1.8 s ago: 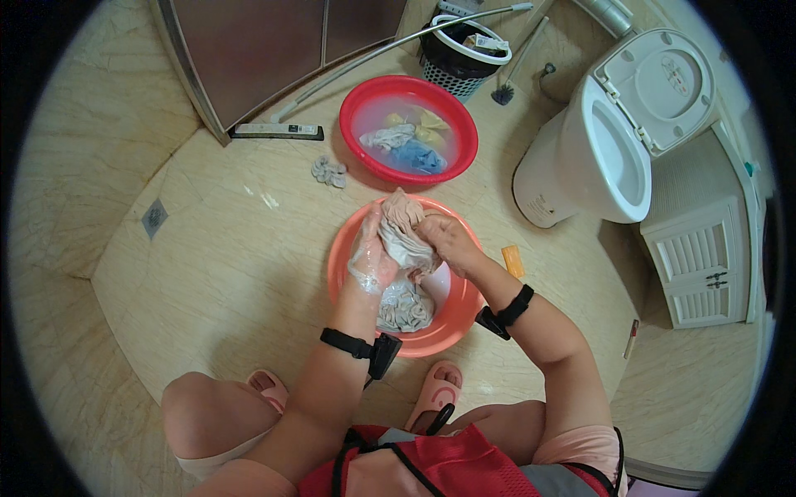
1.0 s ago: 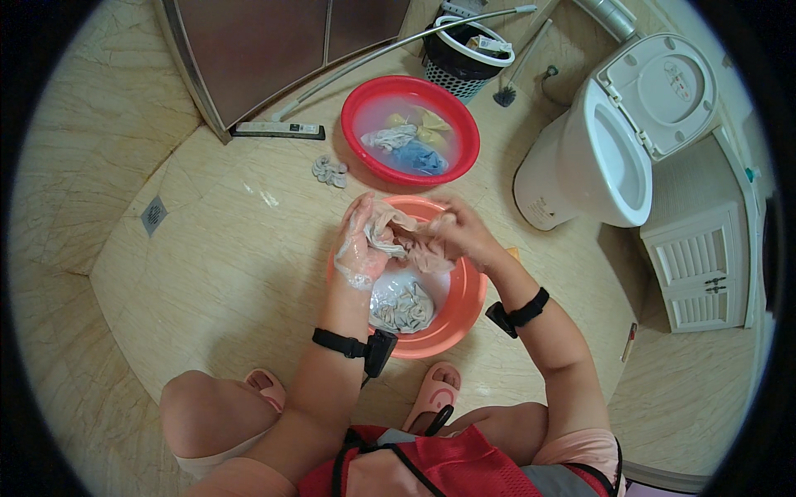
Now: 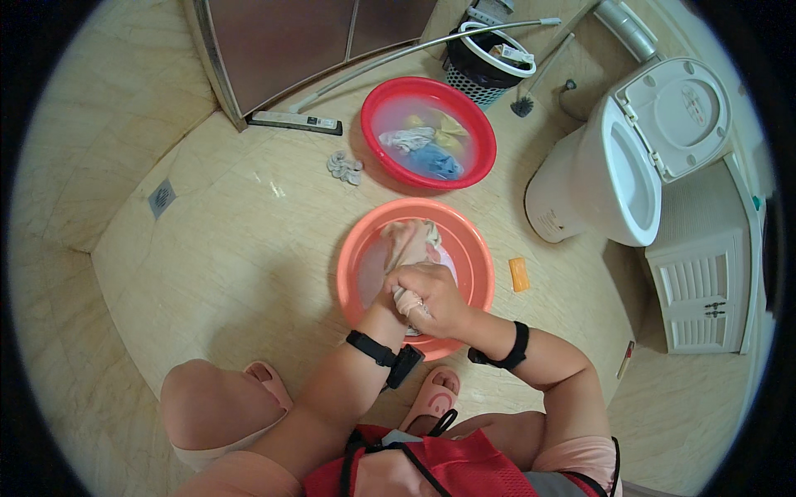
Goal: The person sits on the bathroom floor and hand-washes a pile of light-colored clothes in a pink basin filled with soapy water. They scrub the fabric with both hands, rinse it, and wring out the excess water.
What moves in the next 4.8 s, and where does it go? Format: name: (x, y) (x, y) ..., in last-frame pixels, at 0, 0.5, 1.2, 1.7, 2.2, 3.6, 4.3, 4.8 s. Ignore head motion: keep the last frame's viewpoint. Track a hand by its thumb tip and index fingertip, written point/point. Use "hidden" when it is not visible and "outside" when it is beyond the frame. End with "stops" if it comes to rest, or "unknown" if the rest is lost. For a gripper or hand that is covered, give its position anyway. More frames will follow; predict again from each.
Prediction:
beige garment with white lining: (409, 248) (431, 249) (443, 216) (453, 260) (418, 250) (421, 248) (413, 245) (419, 244)
left hand: (406, 221)/(417, 225) (425, 229)/(434, 234) (388, 208)/(413, 204) (435, 229)/(458, 235) (392, 226)/(412, 240) (408, 228)/(426, 230) (388, 217)/(415, 216) (405, 227)/(423, 236)
right hand: (400, 296)/(393, 289) (432, 248)/(436, 241) (487, 200)/(470, 197) (448, 229)/(457, 233) (390, 297)/(397, 291) (398, 282)/(407, 281) (391, 300)/(397, 297) (399, 274)/(409, 275)

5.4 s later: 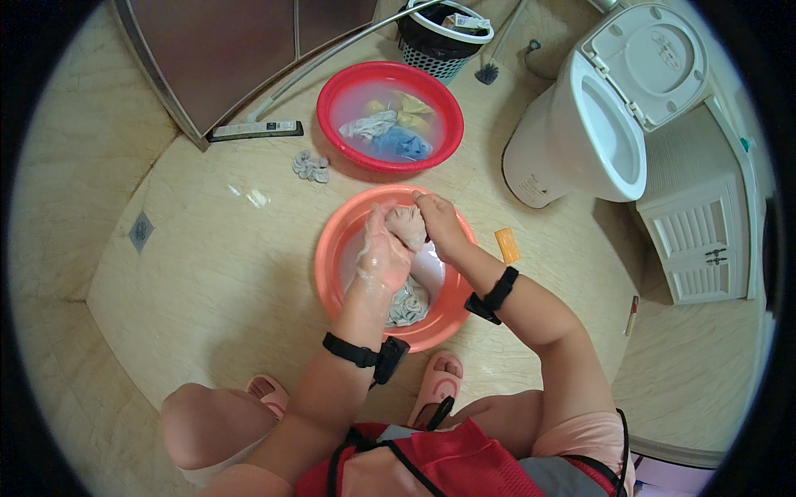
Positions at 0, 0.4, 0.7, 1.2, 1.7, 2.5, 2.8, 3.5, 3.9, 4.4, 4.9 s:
beige garment with white lining: (405, 227) (370, 234) (399, 258) (389, 237) (401, 232) (398, 261) (364, 244) (383, 232) (379, 230) (387, 249) (395, 227)
left hand: (371, 204)/(399, 204) (348, 202)/(371, 210) (383, 212)/(405, 214) (370, 222)/(385, 235) (349, 207)/(390, 208) (376, 220)/(405, 213) (348, 217)/(374, 213) (345, 204)/(374, 199) (337, 205)/(369, 197) (356, 216)/(373, 221) (356, 203)/(382, 202)
right hand: (414, 200)/(414, 213) (372, 278)/(380, 280) (388, 239)/(396, 244) (364, 282)/(374, 279) (399, 241)/(388, 212) (387, 237)/(398, 232) (356, 281)/(364, 271) (395, 249)/(376, 220) (384, 280)/(378, 266) (360, 296)/(367, 283) (395, 237)/(393, 206)

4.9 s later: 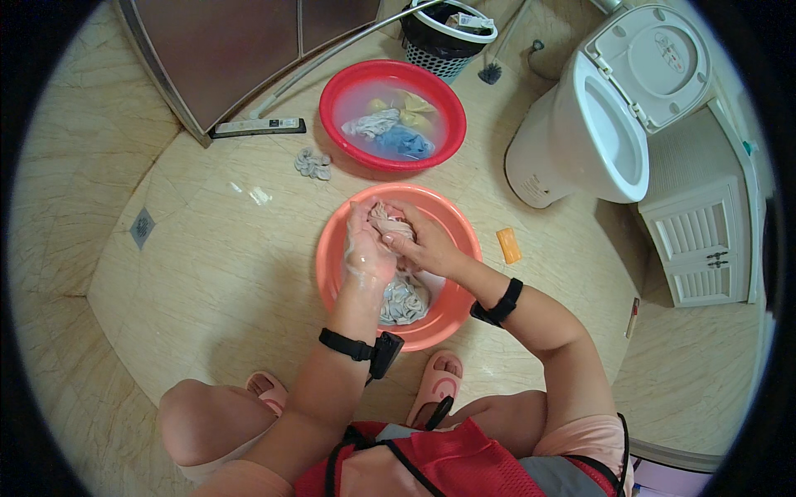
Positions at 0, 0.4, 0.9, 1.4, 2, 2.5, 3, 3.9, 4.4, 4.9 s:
beige garment with white lining: (392, 225) (375, 246) (405, 243) (419, 218) (407, 219) (394, 229) (416, 246) (417, 239) (420, 242) (399, 245)
left hand: (353, 202)/(378, 201) (362, 216)/(376, 224) (363, 204)/(386, 211) (416, 230)/(421, 229) (361, 206)/(376, 195) (379, 205)/(390, 199) (409, 234)/(410, 235) (403, 220)/(413, 220) (396, 208)/(421, 211) (398, 210)/(420, 216)
right hand: (391, 235)/(390, 204) (373, 257)/(379, 239) (408, 209)/(404, 208) (439, 214)/(433, 180) (436, 217)/(439, 190) (426, 211)/(418, 198) (448, 191)/(448, 200) (450, 188)/(444, 194) (431, 202)/(427, 210) (359, 292)/(350, 281)

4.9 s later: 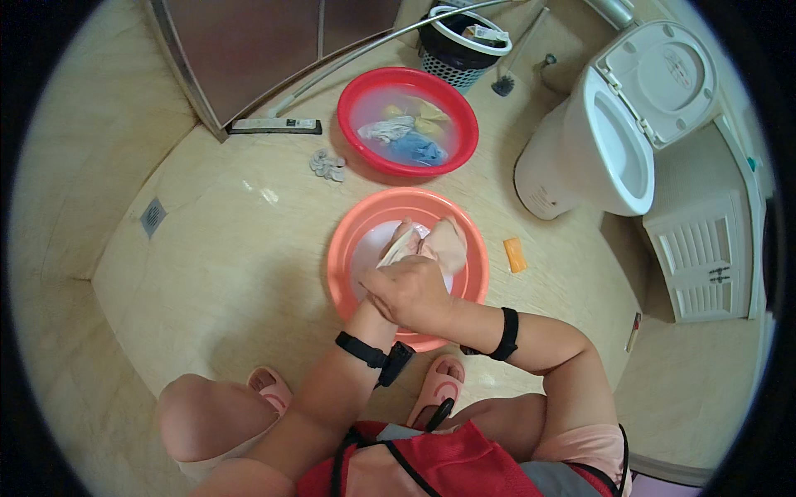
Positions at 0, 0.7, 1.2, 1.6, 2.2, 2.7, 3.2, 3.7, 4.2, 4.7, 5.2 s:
beige garment with white lining: (419, 246) (411, 243) (432, 263) (415, 264) (429, 264) (417, 246) (429, 265) (405, 245) (424, 263) (421, 235) (395, 242)
left hand: (420, 213)/(440, 220) (400, 219)/(416, 232) (405, 216)/(424, 218) (401, 218)/(424, 227) (409, 215)/(432, 221) (403, 220)/(429, 225) (407, 219)/(431, 219) (395, 221)/(407, 234) (409, 217)/(428, 222) (388, 202)/(423, 209) (375, 220)/(395, 224)
right hand: (377, 289)/(370, 277) (392, 266)/(381, 255) (403, 224)/(397, 211) (403, 244)/(395, 236) (408, 226)/(403, 219) (390, 263)/(387, 253) (404, 225)/(400, 214) (382, 266)/(376, 257) (407, 228)/(406, 220) (435, 192)/(425, 205) (381, 265)/(391, 263)

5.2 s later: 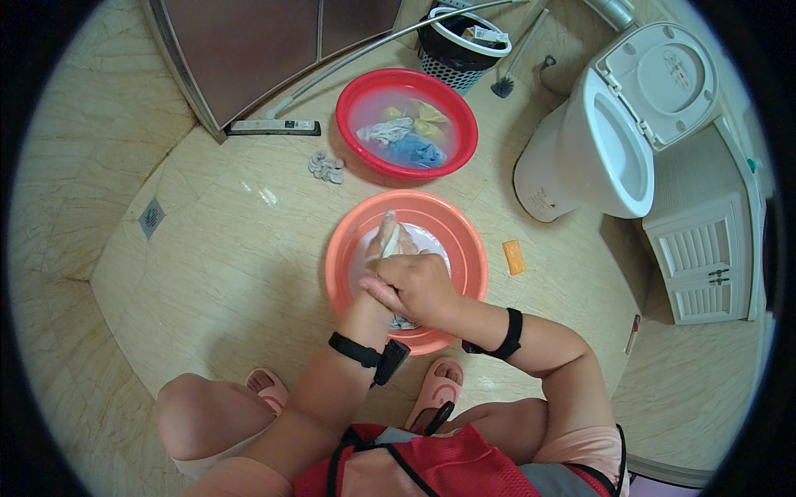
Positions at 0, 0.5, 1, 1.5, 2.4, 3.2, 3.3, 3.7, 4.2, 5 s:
beige garment with white lining: (397, 245) (432, 270) (410, 250) (434, 266) (402, 238) (421, 235) (425, 234) (433, 268) (418, 243) (431, 266)
left hand: (376, 222)/(397, 226) (416, 225)/(436, 231) (409, 227)/(429, 235) (412, 227)/(435, 232) (394, 227)/(417, 225) (396, 207)/(418, 200) (396, 206)/(413, 198) (413, 225)/(435, 235) (424, 225)/(447, 233) (416, 229)/(436, 229)
right hand: (382, 267)/(392, 265) (409, 231)/(419, 239) (383, 273)/(394, 273) (410, 222)/(420, 230) (380, 253)/(397, 260) (447, 198)/(441, 205) (437, 210)/(435, 217) (413, 233)/(421, 230) (397, 255)/(397, 247) (416, 225)/(418, 216)

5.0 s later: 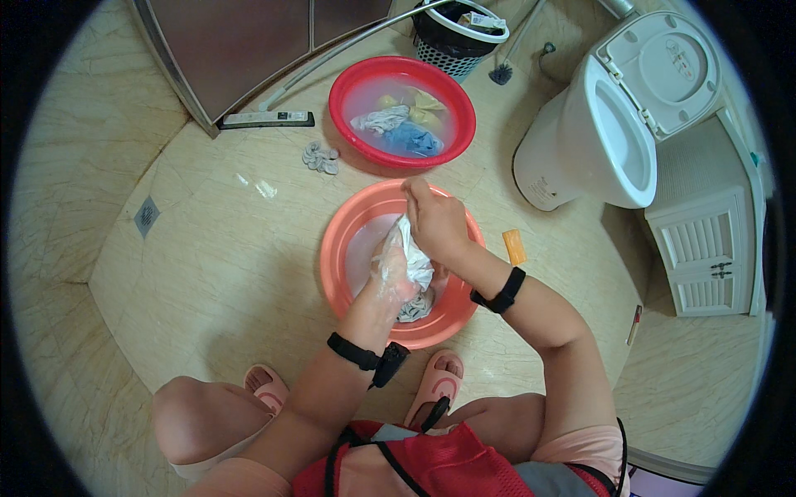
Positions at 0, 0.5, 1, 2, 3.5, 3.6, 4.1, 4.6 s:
beige garment with white lining: (413, 258) (396, 243) (412, 260) (410, 258) (383, 240) (404, 258) (389, 234) (412, 230)
left hand: (396, 220)/(417, 219) (382, 223)/(408, 234) (393, 224)/(414, 224) (392, 220)/(411, 220) (399, 240)/(411, 237) (403, 229)/(418, 225) (387, 224)/(407, 224) (372, 204)/(398, 197)
right hand: (394, 217)/(396, 207) (369, 262)/(368, 251) (390, 218)/(388, 212) (390, 224)/(385, 208) (364, 265)/(355, 250) (388, 233)/(383, 219) (370, 260)/(365, 245) (430, 176)/(416, 194)

